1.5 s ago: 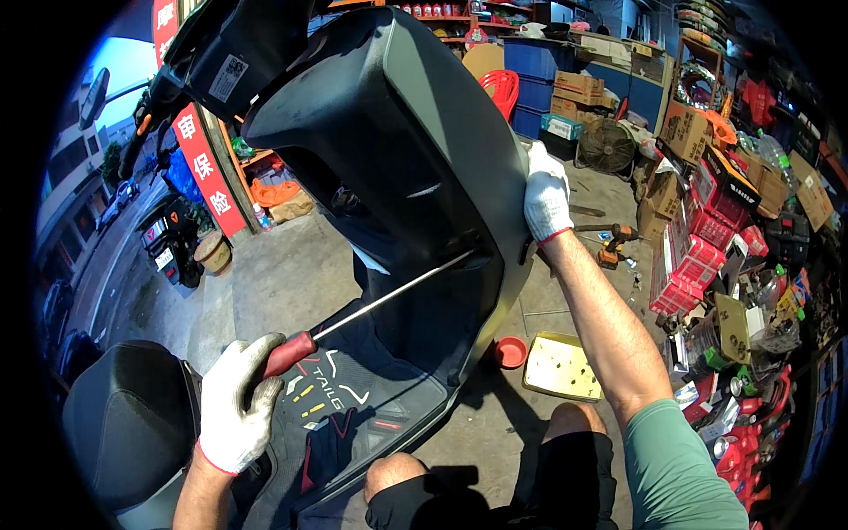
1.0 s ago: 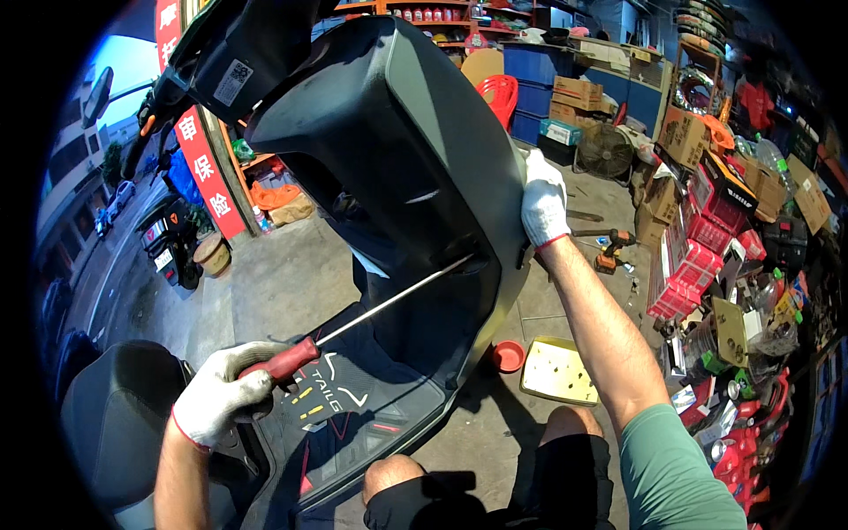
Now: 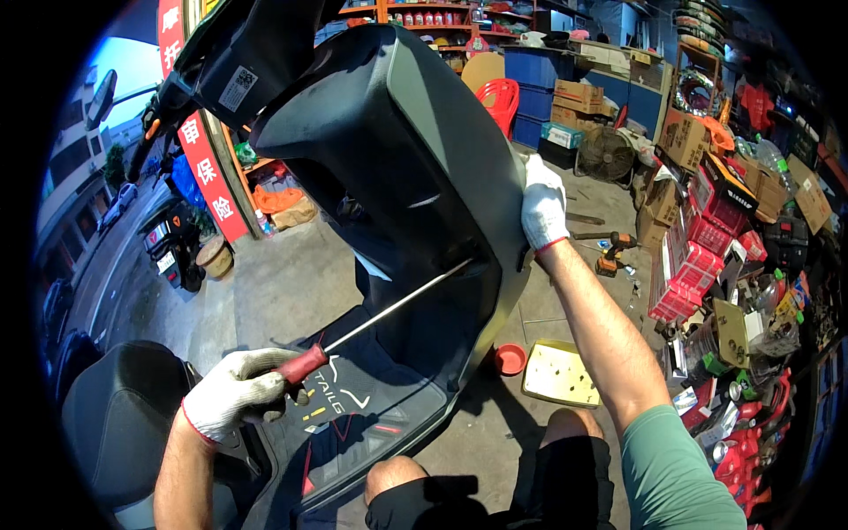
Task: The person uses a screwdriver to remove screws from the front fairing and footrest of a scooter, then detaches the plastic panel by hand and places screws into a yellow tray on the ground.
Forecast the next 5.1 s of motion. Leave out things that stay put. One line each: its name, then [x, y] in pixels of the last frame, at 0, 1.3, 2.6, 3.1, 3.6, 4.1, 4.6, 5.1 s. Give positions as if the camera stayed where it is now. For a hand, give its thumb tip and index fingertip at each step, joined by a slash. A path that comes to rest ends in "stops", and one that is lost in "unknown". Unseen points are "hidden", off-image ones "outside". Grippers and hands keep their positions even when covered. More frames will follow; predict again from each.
long screwdriver with red handle: [360, 327] [327, 320] [431, 436] [442, 432] [447, 433] [460, 443] [476, 434] [466, 438]
left hand: [283, 386]/[297, 365] [252, 384]/[252, 353] [434, 482]/[417, 475] [444, 474]/[425, 464] [452, 483]/[433, 476] [462, 486]/[444, 479] [458, 485]/[454, 472] [436, 494]/[433, 478]
right hand: [531, 159]/[519, 166] [541, 232]/[541, 211] [595, 364]/[599, 368] [590, 362]/[595, 358] [532, 360]/[535, 359] [534, 363]/[536, 361] [553, 346]/[546, 341] [516, 357]/[509, 352]

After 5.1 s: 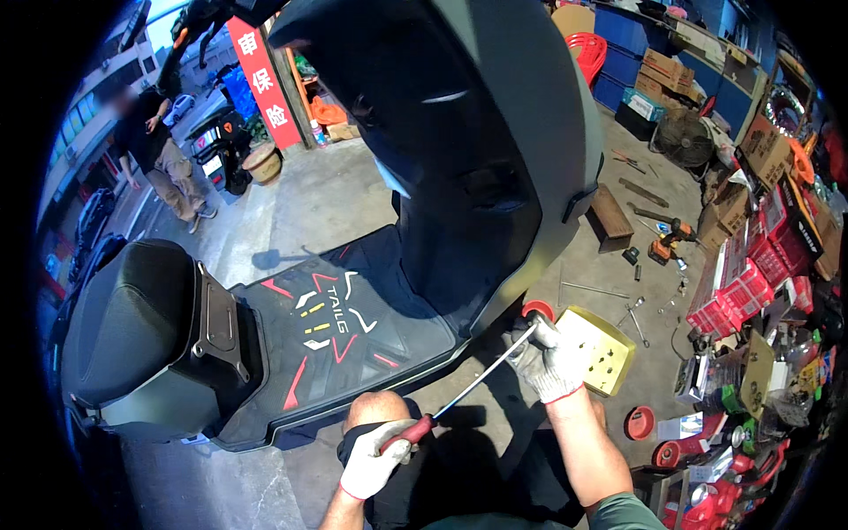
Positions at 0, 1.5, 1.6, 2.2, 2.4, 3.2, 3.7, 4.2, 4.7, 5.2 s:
long screwdriver with red handle: [461, 394] [420, 399] [420, 399] [412, 380] [413, 367] [408, 358] [388, 353] [383, 339] stops
left hand: [410, 444]/[414, 426] [360, 441]/[386, 444] [359, 440]/[386, 443] [361, 429]/[370, 416] [360, 421]/[369, 406] [358, 404]/[359, 386] [310, 382]/[330, 387] [308, 376]/[301, 359] [296, 374]/[297, 353] [297, 370]/[302, 352]
right hand: [539, 321]/[534, 313] [502, 311]/[494, 308] [501, 310]/[493, 308] [487, 307]/[480, 297] [476, 310]/[467, 296] [483, 300]/[475, 288] [433, 317]/[420, 319] [436, 305]/[421, 307] [439, 302]/[425, 301] [448, 296]/[433, 297]

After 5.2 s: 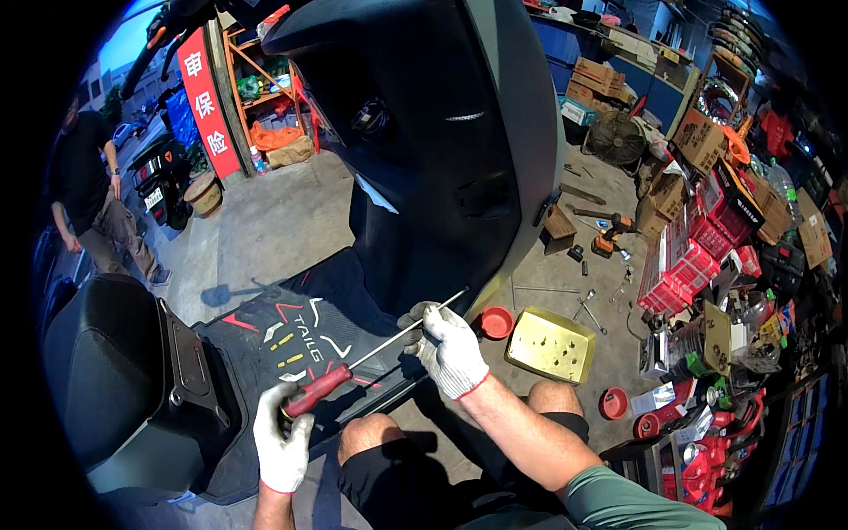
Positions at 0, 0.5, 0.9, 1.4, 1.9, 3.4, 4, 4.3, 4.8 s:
long screwdriver with red handle: [371, 352] [369, 354] [367, 350] [360, 342] [357, 343] [361, 342] [371, 344] [344, 342] [337, 334]
left hand: [291, 402]/[291, 384] [293, 403]/[287, 378] [286, 396]/[298, 388] [275, 395]/[267, 369] [275, 403]/[269, 377] [282, 393]/[278, 377] [276, 375]/[292, 375] [265, 374]/[274, 371] [280, 369]/[288, 366]
right hand: [430, 307]/[417, 310] [433, 305]/[420, 308] [435, 301]/[423, 302] [397, 313]/[386, 318] [400, 308]/[388, 313] [423, 300]/[411, 301] [434, 304]/[421, 301] [562, 337]/[553, 332] [577, 368]/[576, 366]

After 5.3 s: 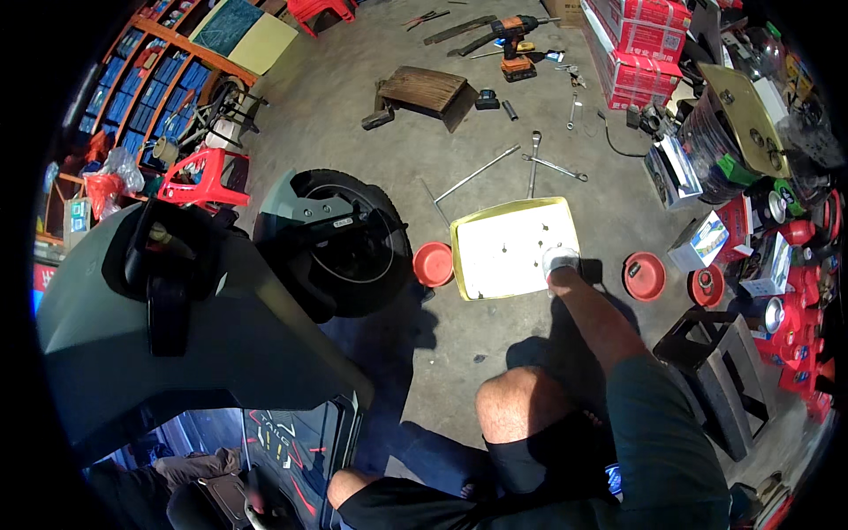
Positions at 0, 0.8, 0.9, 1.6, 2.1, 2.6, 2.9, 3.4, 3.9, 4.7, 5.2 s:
long screwdriver with red handle: [248, 466] [248, 464] [249, 468] [270, 458] [286, 453] [320, 470] [340, 471] [338, 482] [341, 472] hidden hidden
left hand: [248, 507]/[254, 495] [251, 509]/[256, 497] [253, 515]/[259, 502] [261, 514]/[267, 500] [289, 502]/[285, 488] [314, 512]/[318, 499] [334, 508]/[333, 501] [327, 522]/[331, 514] [344, 509]/[361, 501] outside unknown
right hand: [550, 264]/[552, 262] [467, 279]/[467, 276] [467, 286]/[467, 282] [529, 266]/[522, 271] [406, 359]/[394, 348] [362, 402]/[357, 397] [338, 393]/[339, 373] [353, 386]/[352, 376] [327, 384]/[323, 375] unknown

